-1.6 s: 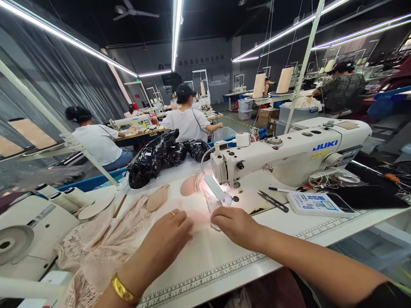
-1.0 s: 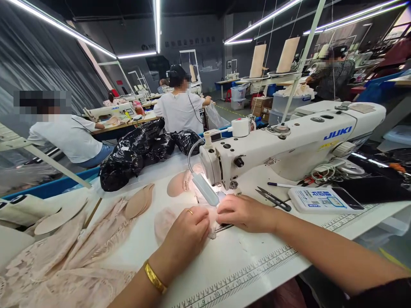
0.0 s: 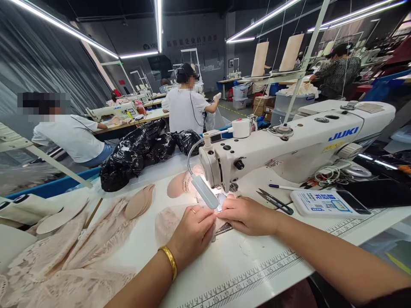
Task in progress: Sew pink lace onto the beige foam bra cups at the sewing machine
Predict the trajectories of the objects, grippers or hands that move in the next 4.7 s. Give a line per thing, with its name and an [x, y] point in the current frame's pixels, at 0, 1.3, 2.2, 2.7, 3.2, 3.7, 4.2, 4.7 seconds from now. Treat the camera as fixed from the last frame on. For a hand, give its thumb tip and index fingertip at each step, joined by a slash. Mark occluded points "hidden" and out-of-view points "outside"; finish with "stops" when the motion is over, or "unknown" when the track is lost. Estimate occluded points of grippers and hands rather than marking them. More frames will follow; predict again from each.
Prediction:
pink lace piece on beige foam cup: [173, 220] [181, 216] [219, 284] [224, 280] [228, 277] [214, 261] [226, 291] [228, 250]
left hand: [213, 221]/[221, 219] [199, 212]/[209, 212] [198, 265]/[194, 247] [203, 262]/[201, 245] [211, 258]/[212, 242] [203, 237]/[203, 228] outside [209, 255]/[213, 260]
right hand: [227, 218]/[220, 221] [222, 215]/[218, 217] [234, 271]/[232, 226] [239, 267]/[235, 224] [238, 265]/[235, 220] [251, 227]/[243, 207] [235, 264]/[219, 241] [234, 214]/[229, 224]

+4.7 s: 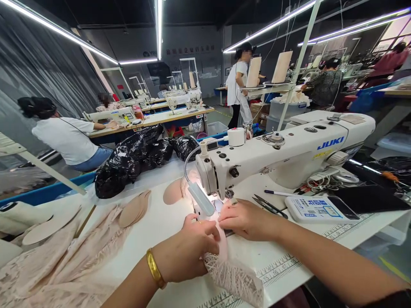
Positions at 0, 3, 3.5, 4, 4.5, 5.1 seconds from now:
pink lace piece on beige foam cup: [225, 258] [219, 214] [221, 215] [222, 215] [219, 220] [219, 219]
left hand: [205, 264]/[209, 269] [205, 220]/[211, 229] unknown
right hand: [230, 221]/[226, 232] [229, 207]/[222, 210] unknown

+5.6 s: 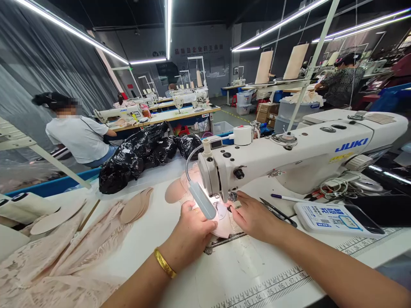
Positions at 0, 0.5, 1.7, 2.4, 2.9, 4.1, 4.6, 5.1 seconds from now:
pink lace piece on beige foam cup: [221, 222] [220, 217] [199, 191] [157, 225] [177, 221] hidden hidden outside
pink lace piece: hidden hidden hidden hidden hidden outside outside [107, 277]
black thread snips: [279, 214] [279, 214] [279, 214] [279, 214] [279, 214] [279, 214] [279, 214] [269, 212]
left hand: [203, 225]/[213, 232] [204, 224]/[212, 229] [193, 190]/[199, 190] [189, 213]/[190, 223] [211, 217]/[217, 226] unknown
right hand: [235, 208]/[226, 209] [234, 210]/[228, 215] [234, 217]/[227, 222] [234, 216]/[233, 223] [233, 215]/[227, 219] unknown

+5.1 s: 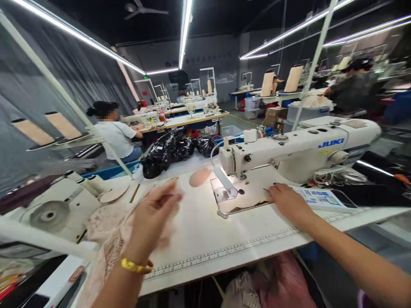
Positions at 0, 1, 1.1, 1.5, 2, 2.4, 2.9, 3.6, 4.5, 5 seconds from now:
pink lace piece: [161, 224] [191, 231] [186, 234] [224, 241] [216, 216] [217, 213] [215, 222] [219, 243] [191, 205] [190, 206]
beige foam bra cup: [169, 190] [169, 190] [169, 190] [169, 190] [172, 188] [174, 186] [214, 204] [218, 223] [223, 202] [226, 202]
left hand: [177, 198]/[172, 186] [187, 212]/[190, 208] [189, 211]/[188, 209] [225, 212]/[218, 202] [183, 189]/[182, 185] [171, 177]/[173, 178] [211, 192]/[211, 193] [214, 212]/[203, 214] [224, 202]/[223, 209] [225, 202]/[230, 205]

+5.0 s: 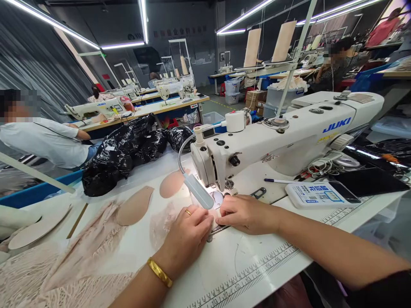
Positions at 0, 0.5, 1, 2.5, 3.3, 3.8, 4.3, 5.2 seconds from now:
pink lace piece: [164, 224] [167, 217] [174, 211] [188, 265] [191, 259] [217, 300] [226, 264] [225, 252]
beige foam bra cup: [211, 217] [212, 216] [212, 216] [219, 279] [222, 268] [228, 297] [219, 229] [214, 222]
left hand: [209, 222]/[215, 224] [208, 210]/[213, 215] [208, 207]/[212, 212] [196, 244]/[203, 238] [199, 232]/[206, 232] outside [209, 254]/[210, 258] [205, 240]/[206, 246]
right hand: [227, 218]/[221, 225] [227, 208]/[222, 213] [229, 208]/[222, 214] [236, 269]/[229, 220] [234, 266]/[231, 215] [235, 247]/[223, 225] [227, 205]/[222, 213] [228, 201]/[219, 207]

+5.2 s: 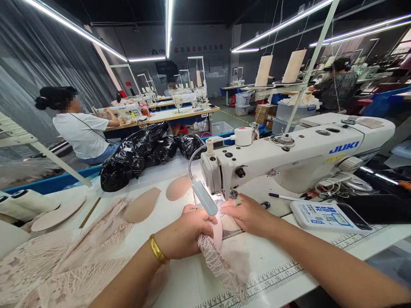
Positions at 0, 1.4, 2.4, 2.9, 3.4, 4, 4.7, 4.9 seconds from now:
pink lace piece: [225, 261] [226, 220] [222, 226] [221, 220] [221, 219] [221, 218] [200, 208] [199, 208]
beige foam bra cup: [216, 229] [219, 214] [219, 223] [219, 218] [219, 217] [219, 215] [214, 213] [215, 214]
left hand: [206, 246]/[207, 252] [205, 215]/[211, 225] [206, 235]/[213, 236] [199, 225]/[213, 226] [201, 223]/[214, 224] [201, 226]/[211, 229] [215, 232]/[223, 240] [210, 226]/[216, 235]
right hand: [231, 211]/[222, 216] [234, 207]/[228, 211] [235, 212]/[230, 218] [234, 214]/[219, 206] [235, 212]/[220, 209] [237, 206]/[241, 218] [238, 220]/[236, 232] [237, 218]/[232, 227]

